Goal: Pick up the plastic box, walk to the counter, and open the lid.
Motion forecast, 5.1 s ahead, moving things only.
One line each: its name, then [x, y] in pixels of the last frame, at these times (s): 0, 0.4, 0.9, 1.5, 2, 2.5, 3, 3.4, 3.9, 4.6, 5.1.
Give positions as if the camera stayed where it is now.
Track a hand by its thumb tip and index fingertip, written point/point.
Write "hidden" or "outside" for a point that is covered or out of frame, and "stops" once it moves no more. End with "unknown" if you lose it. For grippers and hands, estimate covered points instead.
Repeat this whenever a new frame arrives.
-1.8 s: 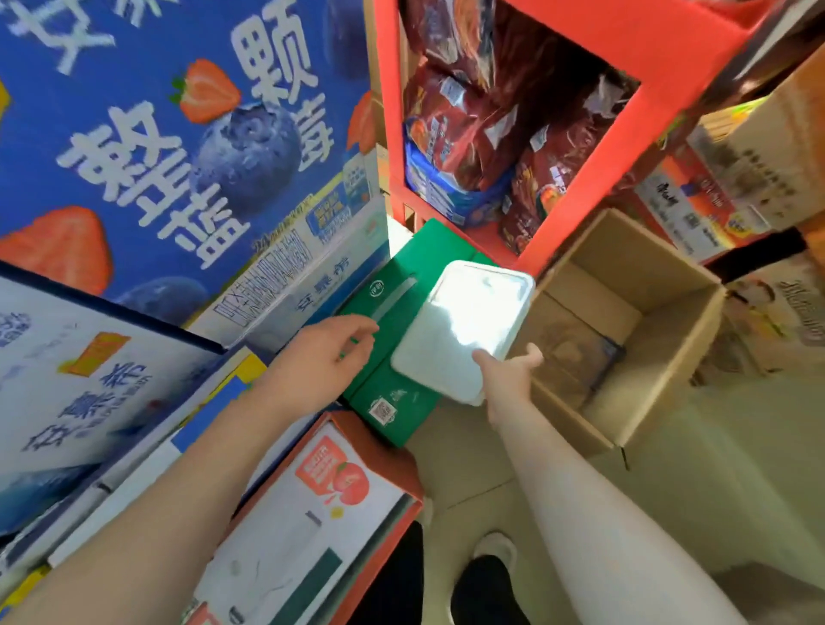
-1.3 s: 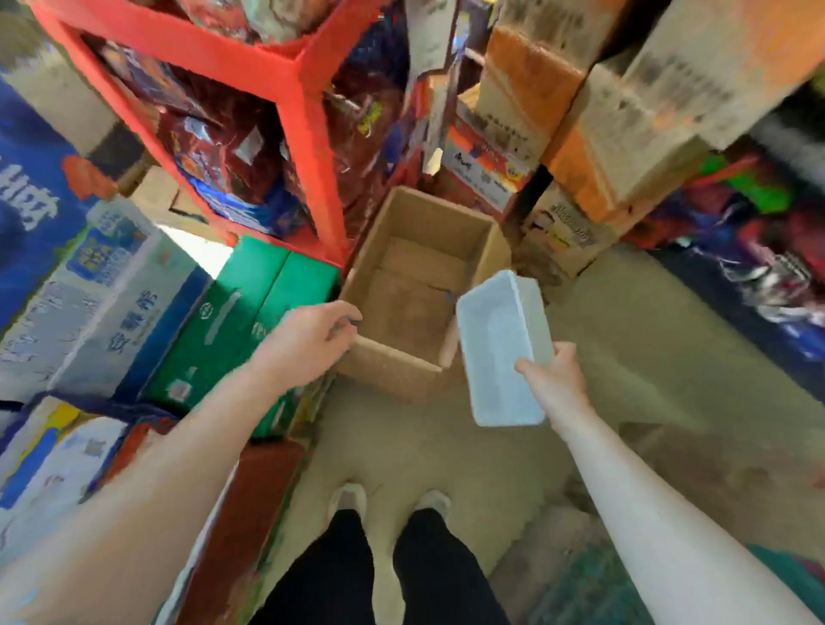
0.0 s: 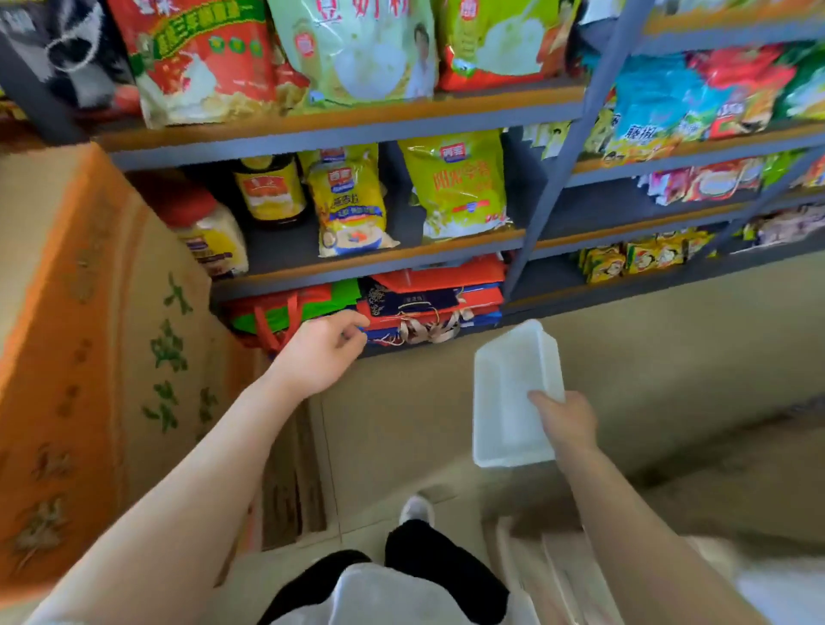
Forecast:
white plastic box: [517, 396] [598, 233] [741, 249] outside outside outside outside outside outside outside outside
clear plastic lid: [508, 396] [590, 232] [733, 246] outside outside outside outside outside outside outside outside
left hand: [362, 335]/[368, 324] [441, 206]/[445, 207] [673, 146]/[678, 152] outside outside outside outside outside outside outside outside
right hand: [529, 392]/[544, 396] [604, 277]/[626, 287] [735, 293]/[757, 313] outside outside outside outside outside outside outside outside

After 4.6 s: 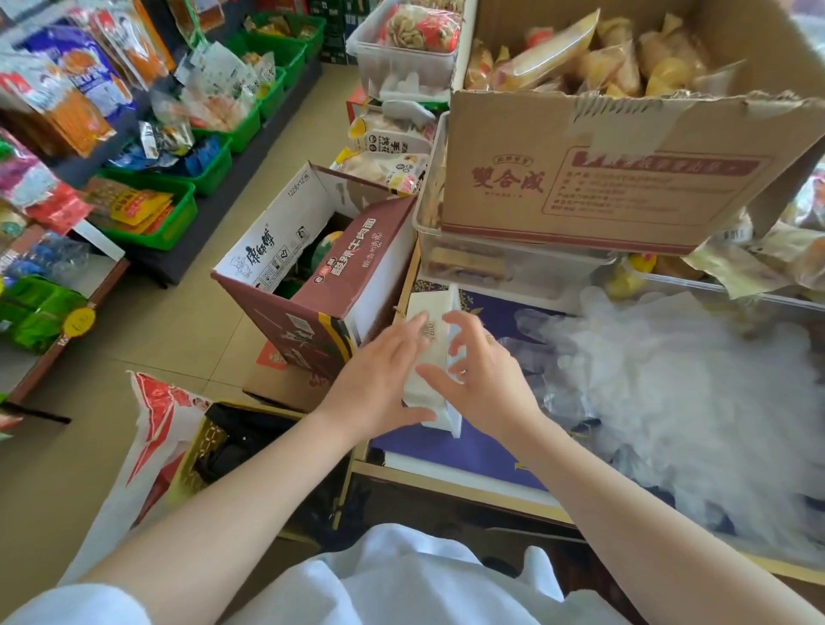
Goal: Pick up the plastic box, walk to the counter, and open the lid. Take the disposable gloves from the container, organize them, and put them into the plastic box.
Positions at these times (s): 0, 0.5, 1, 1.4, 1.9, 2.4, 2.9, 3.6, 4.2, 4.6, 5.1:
white plastic box: [431, 361] [439, 359] [443, 361] [445, 360] [456, 363] [452, 360] [455, 363] [478, 359] [461, 372] [464, 383] [455, 374]
clear plastic lid: [452, 361] [458, 357] [466, 361] [466, 357] [499, 367] [482, 350] [486, 347] [492, 335] [490, 328] [507, 306] [477, 288]
left hand: [436, 416]/[427, 340] [454, 392]/[439, 298] [454, 397]/[448, 299] [450, 400]/[442, 301] [489, 368]/[452, 295] [475, 359]/[452, 296] [455, 368]/[432, 302] [435, 363]/[431, 312] [396, 380]/[415, 339] [399, 371]/[404, 351] [392, 382]/[393, 360]
right hand: [419, 359]/[441, 313] [429, 391]/[458, 382] [452, 324]/[476, 277] [460, 283]/[445, 284] [525, 312]/[515, 313] [443, 416]/[478, 333] [479, 420]/[491, 371] [535, 414]/[529, 379] [577, 386]/[562, 366] [570, 304]/[555, 291] [537, 303]/[543, 286]

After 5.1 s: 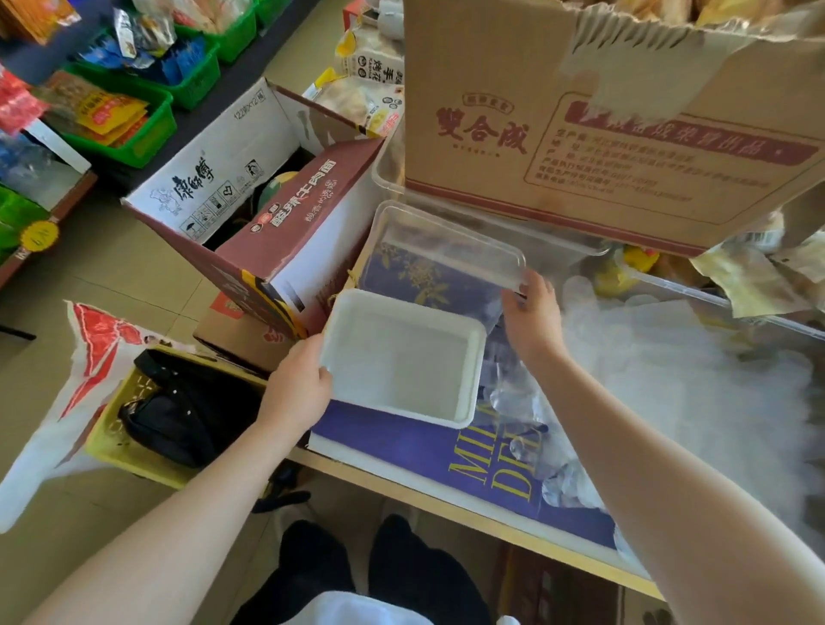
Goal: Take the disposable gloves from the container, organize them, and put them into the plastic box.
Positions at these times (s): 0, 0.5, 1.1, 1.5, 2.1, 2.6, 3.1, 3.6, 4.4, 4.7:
bunch of clear disposable gloves: hidden hidden hidden [641, 387] [735, 403] [663, 419] [545, 411] [551, 373] [582, 406] [573, 395]
clear disposable glove: hidden hidden hidden hidden hidden hidden hidden [626, 367] [619, 397] [637, 385]
left hand: [325, 359]/[332, 333] [387, 359]/[402, 327] [580, 400]/[608, 390] [610, 391]/[624, 379] [722, 370]/[712, 308] [702, 364]/[671, 368] [569, 334]/[566, 341] [564, 304]/[573, 312] [618, 369]/[645, 377] [624, 354]/[641, 365]
right hand: [508, 290]/[520, 269] [551, 410]/[536, 394] [714, 504]/[709, 482] [645, 428]/[663, 428] [776, 419]/[780, 421] [734, 394]/[750, 404] [686, 353]/[703, 334] [664, 340]/[698, 332] [658, 360]/[666, 359] [707, 352]/[712, 355]

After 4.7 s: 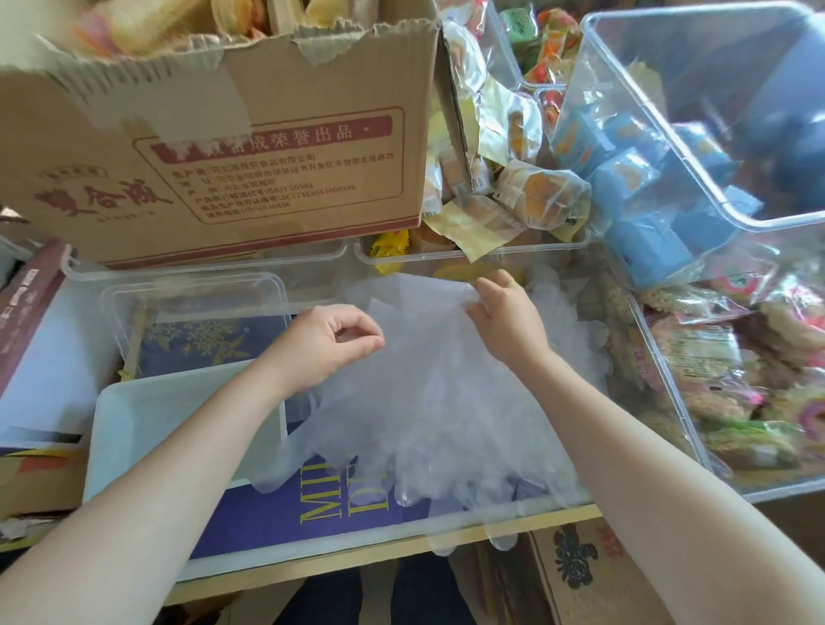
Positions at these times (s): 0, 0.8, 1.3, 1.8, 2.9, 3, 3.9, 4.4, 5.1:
bunch of clear disposable gloves: [342, 406] [361, 382] [353, 313] [337, 383] [371, 372] [366, 373] [378, 373] [338, 427] [280, 419]
clear disposable glove: [432, 354] [471, 350] [436, 331] [397, 364] hidden hidden hidden hidden hidden
left hand: [381, 342]/[385, 349] [359, 312]/[362, 322] [302, 231]/[326, 242] [319, 293]/[346, 315] [298, 328]/[323, 345] [299, 318]/[324, 339] [326, 313]/[324, 322] [280, 359]/[283, 367] [260, 356]/[264, 362]
right hand: [468, 301]/[477, 300] [520, 249]/[511, 254] [467, 235]/[479, 242] [393, 266]/[401, 276] [428, 300]/[425, 295] [438, 285]/[437, 282] [434, 339]/[421, 346] [435, 411]/[424, 401] [426, 317]/[453, 292]

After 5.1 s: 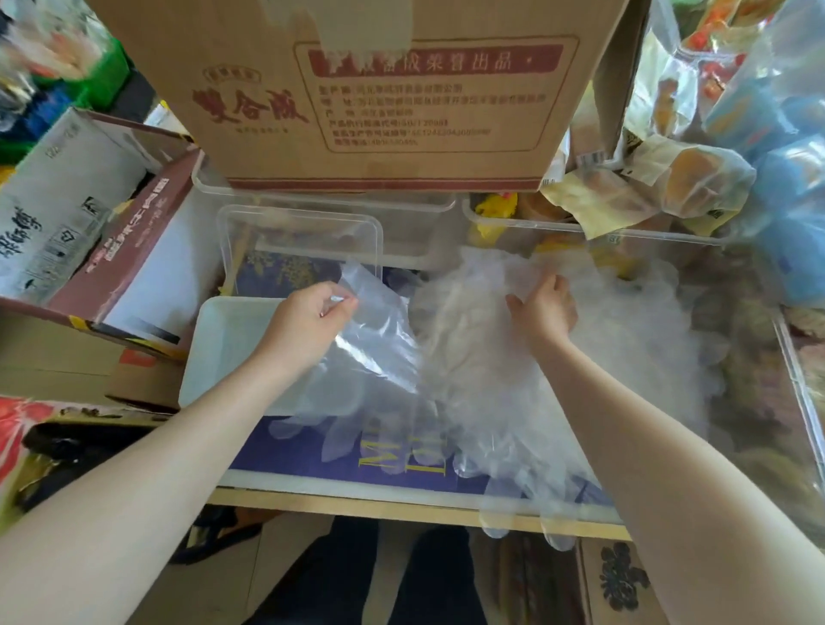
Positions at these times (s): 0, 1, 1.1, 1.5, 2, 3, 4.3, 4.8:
bunch of clear disposable gloves: [361, 361] [399, 310] [417, 302] [472, 321] [463, 361] [488, 322] [468, 424] [482, 426]
clear disposable glove: [496, 322] [625, 308] [647, 317] [562, 356] [545, 346] hidden hidden hidden
left hand: [353, 296]/[354, 303] [393, 230]/[411, 246] [423, 220]/[440, 237] [516, 232]/[534, 250] [517, 288]/[526, 307] [464, 261]/[469, 268] [443, 387]/[444, 378] [444, 391]/[430, 416]
right hand: [514, 294]/[548, 273] [698, 249]/[676, 272] [777, 269]/[722, 279] [640, 254]/[648, 270] [601, 257]/[624, 286] [557, 281]/[569, 289] [582, 348]/[587, 350] [571, 335]/[577, 334]

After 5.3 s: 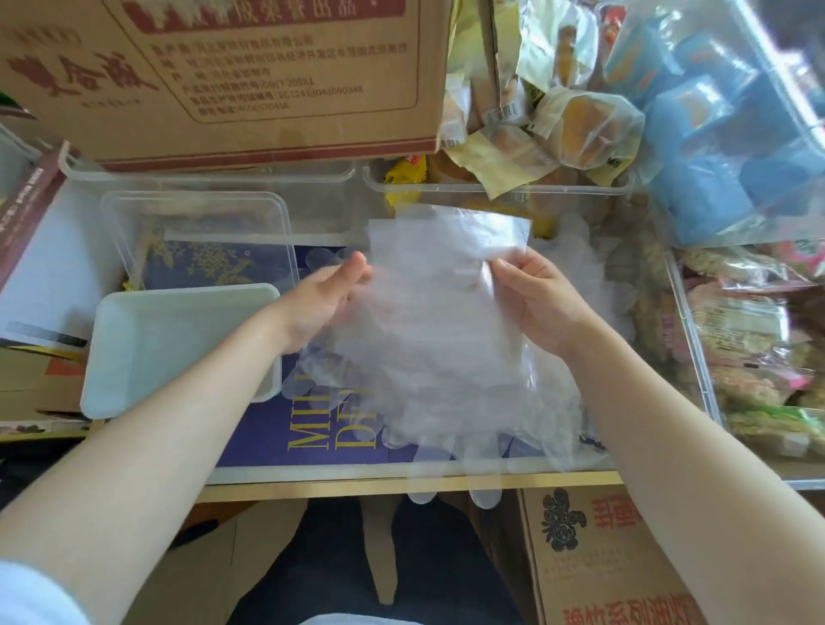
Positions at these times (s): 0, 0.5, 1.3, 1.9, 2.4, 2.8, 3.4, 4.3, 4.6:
bunch of clear disposable gloves: [432, 329] [410, 281] [382, 261] [361, 202] [269, 170] [262, 180] [284, 211] [258, 220] [271, 241]
clear disposable glove: hidden hidden hidden hidden [534, 148] [429, 224] hidden hidden hidden
left hand: [372, 249]/[386, 275] [365, 199]/[376, 234] [316, 137]/[328, 162] [272, 104]/[273, 81] [181, 89]/[208, 85] [202, 103]/[194, 106] [264, 156]/[260, 168] [219, 108]/[217, 116] [239, 137]/[239, 147]
right hand: [487, 260]/[492, 270] [482, 216]/[484, 205] [480, 196]/[480, 171] [481, 186]/[477, 180] [587, 92]/[592, 135] [429, 162]/[452, 172] [393, 158]/[272, 15] [381, 178]/[334, 129] [340, 184]/[362, 122]

